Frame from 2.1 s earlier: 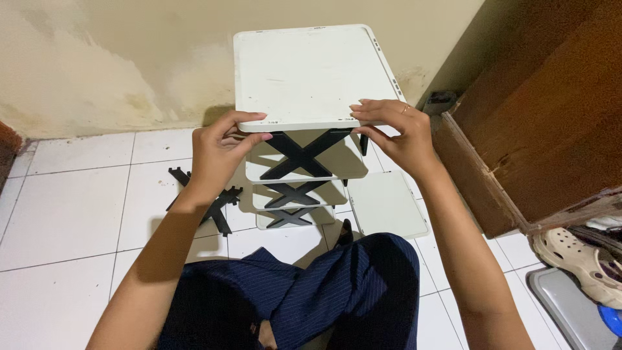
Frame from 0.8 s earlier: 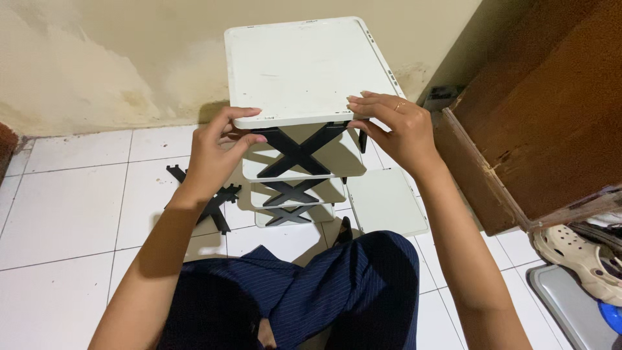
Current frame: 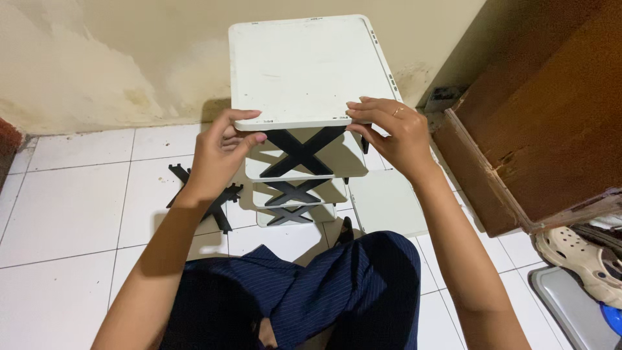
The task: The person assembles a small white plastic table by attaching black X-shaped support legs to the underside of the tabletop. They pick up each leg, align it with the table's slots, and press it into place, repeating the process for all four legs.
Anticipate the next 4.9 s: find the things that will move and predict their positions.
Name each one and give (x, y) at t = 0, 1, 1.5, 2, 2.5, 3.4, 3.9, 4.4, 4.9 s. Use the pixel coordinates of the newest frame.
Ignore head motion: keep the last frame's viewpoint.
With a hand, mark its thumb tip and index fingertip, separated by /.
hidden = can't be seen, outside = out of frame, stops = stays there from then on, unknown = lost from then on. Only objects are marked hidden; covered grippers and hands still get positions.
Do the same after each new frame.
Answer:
left hand: (263, 138)/(258, 116) (274, 177)/(249, 151) (265, 174)/(260, 159) (240, 137)/(231, 123) (248, 143)/(252, 130) (232, 148)/(217, 129) (260, 141)/(259, 138) (269, 142)/(267, 133) (270, 145)/(272, 139)
right hand: (350, 125)/(351, 114) (388, 132)/(387, 122) (372, 127)/(357, 130) (344, 170)/(345, 156) (300, 184)/(318, 177) (403, 138)/(407, 127) (369, 118)/(361, 102) (366, 121)/(359, 106) (364, 122)/(357, 110)

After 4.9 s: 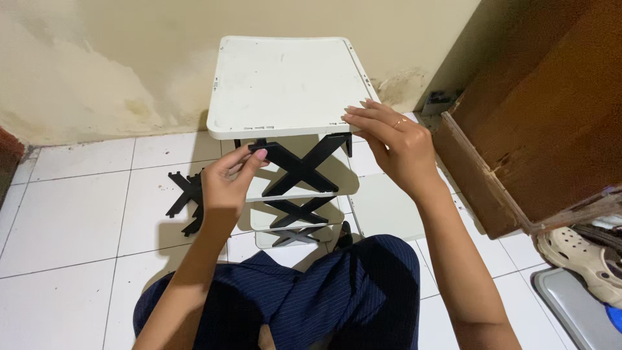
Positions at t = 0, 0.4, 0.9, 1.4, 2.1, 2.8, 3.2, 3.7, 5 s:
white tiered plastic table with black X-shaped legs: (293, 123) (293, 124) (292, 126) (291, 126) (292, 127) (293, 128) (289, 129) (292, 133) (296, 143)
left hand: (263, 155)/(265, 149) (246, 142)/(259, 158) (240, 127)/(260, 146) (233, 128)/(252, 142) (237, 128)/(255, 138) (238, 130)/(253, 144) (228, 133)/(241, 144) (236, 135)/(252, 151) (264, 237)/(258, 225)
right hand: (356, 131)/(348, 119) (359, 129)/(351, 119) (358, 132)/(348, 119) (354, 131)/(344, 118) (355, 133)/(346, 121) (356, 131)/(347, 122) (351, 136)/(341, 125) (353, 141)/(346, 133) (342, 203)/(340, 201)

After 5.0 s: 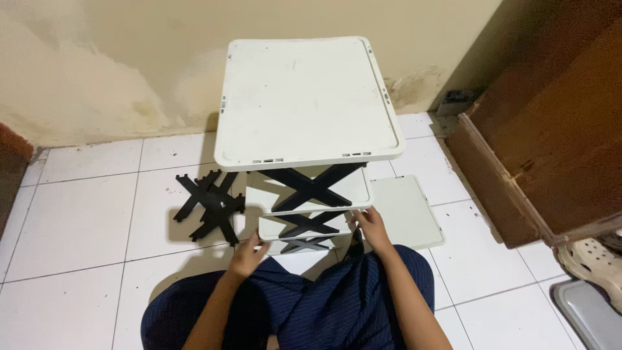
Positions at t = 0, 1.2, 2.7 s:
white tiered plastic table with black X-shaped legs: (305, 144) (303, 128) (297, 125)
left hand: (270, 241)/(265, 228) (246, 188)/(249, 184) (300, 142)/(302, 136)
right hand: (352, 209)/(350, 205) (284, 233)/(279, 238) (327, 138)/(301, 116)

